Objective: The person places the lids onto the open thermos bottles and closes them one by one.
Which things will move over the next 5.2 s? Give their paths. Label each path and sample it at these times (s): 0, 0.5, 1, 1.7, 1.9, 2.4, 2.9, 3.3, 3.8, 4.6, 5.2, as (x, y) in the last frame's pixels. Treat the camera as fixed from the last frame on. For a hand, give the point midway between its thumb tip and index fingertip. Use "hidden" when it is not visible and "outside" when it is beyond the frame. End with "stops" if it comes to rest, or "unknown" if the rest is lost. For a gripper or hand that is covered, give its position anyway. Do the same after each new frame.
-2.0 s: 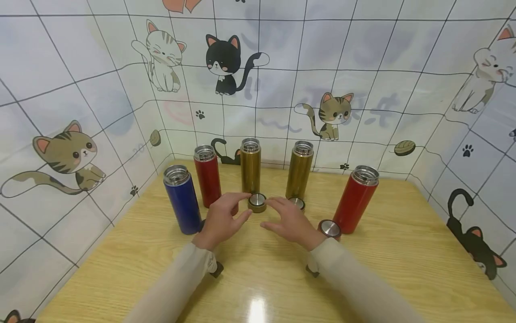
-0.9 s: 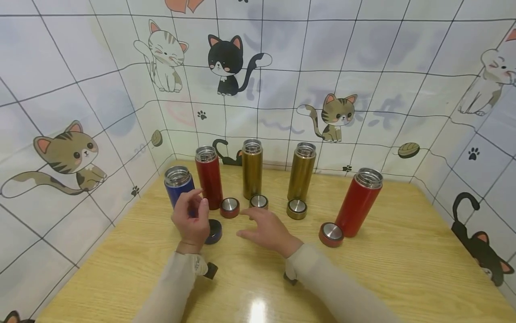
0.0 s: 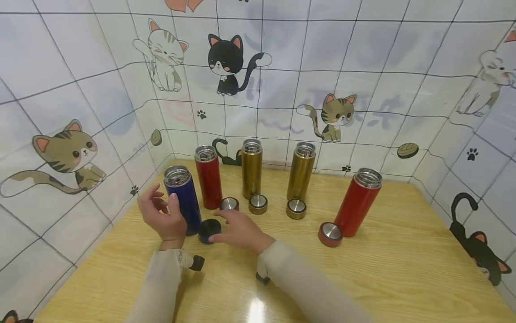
blue thermos bottle: (185, 201) (185, 201) (185, 203) (183, 202) (184, 202) (183, 204) (182, 205) (185, 205) (188, 208) (199, 215) (199, 218)
blue lid with black top: (210, 231) (209, 232) (209, 233) (212, 235) (217, 236) (221, 229) (221, 215) (218, 203) (217, 189) (201, 178) (194, 176)
left hand: (167, 191) (167, 188) (178, 181) (184, 185) (185, 185) (185, 186) (185, 186) (186, 187) (191, 189) (201, 190) (202, 190)
right hand: (214, 226) (207, 230) (207, 235) (212, 236) (217, 237) (219, 229) (219, 214) (218, 200) (218, 187) (202, 177) (193, 175)

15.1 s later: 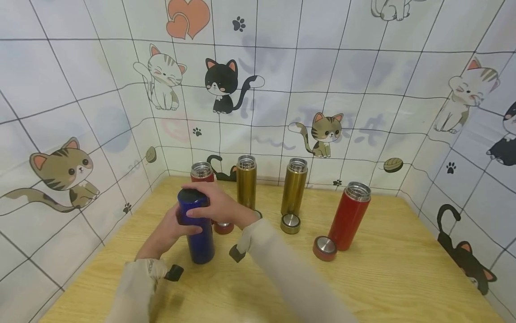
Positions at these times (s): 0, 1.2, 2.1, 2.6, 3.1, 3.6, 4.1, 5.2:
blue thermos bottle: (199, 235) (202, 241) (202, 236) (203, 237) (202, 244) (202, 246) (199, 243) (190, 223)
blue lid with black top: (191, 198) (194, 198) (195, 201) (195, 201) (193, 199) (192, 200) (189, 198) (183, 189)
left hand: (203, 213) (205, 211) (205, 217) (207, 216) (204, 212) (204, 212) (201, 211) (193, 202)
right hand: (187, 200) (191, 200) (192, 202) (191, 202) (189, 199) (188, 199) (187, 196) (213, 200)

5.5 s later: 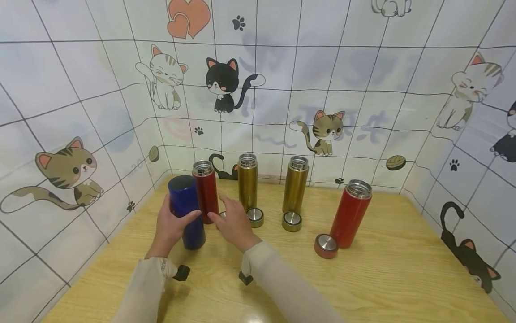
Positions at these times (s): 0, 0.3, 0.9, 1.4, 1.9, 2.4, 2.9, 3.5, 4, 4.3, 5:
blue thermos bottle: (189, 219) (187, 218) (186, 217) (185, 217) (185, 216) (184, 216) (178, 215) (170, 214) (167, 214) stops
blue lid with black top: (182, 186) (179, 184) (178, 184) (178, 184) (177, 184) (176, 184) (169, 183) (160, 183) stops
red lid with steel top: (223, 222) (223, 222) (223, 222) (224, 222) (229, 228) (231, 230) (230, 228) (232, 225) (233, 220) (233, 219) (233, 215)
left hand: (192, 200) (189, 197) (187, 196) (186, 197) (184, 196) (183, 196) (177, 194) (165, 193) (160, 194) (160, 199) (189, 204)
right hand: (217, 204) (216, 213) (218, 224) (220, 229) (227, 229) (230, 229) (229, 230) (228, 227) (229, 222) (229, 220) (230, 214)

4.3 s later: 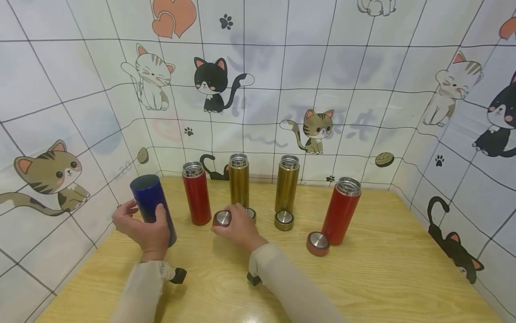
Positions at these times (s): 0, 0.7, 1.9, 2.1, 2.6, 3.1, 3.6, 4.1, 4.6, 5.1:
red thermos bottle: (198, 193) (198, 193) (198, 193) (197, 191) (197, 192) (200, 198) (201, 199) (202, 202) (205, 206) (210, 210)
red lid with steel top: (223, 220) (223, 216) (218, 203) (216, 202) (217, 198) (217, 191) (217, 189) (216, 186) (215, 182) (212, 177)
left hand: (149, 202) (178, 206) (193, 187) (194, 186) (198, 186) (203, 191) (206, 192) (208, 196) (212, 198) (215, 202)
right hand: (221, 220) (221, 215) (216, 201) (215, 199) (215, 196) (216, 190) (215, 187) (214, 185) (213, 179) (209, 176)

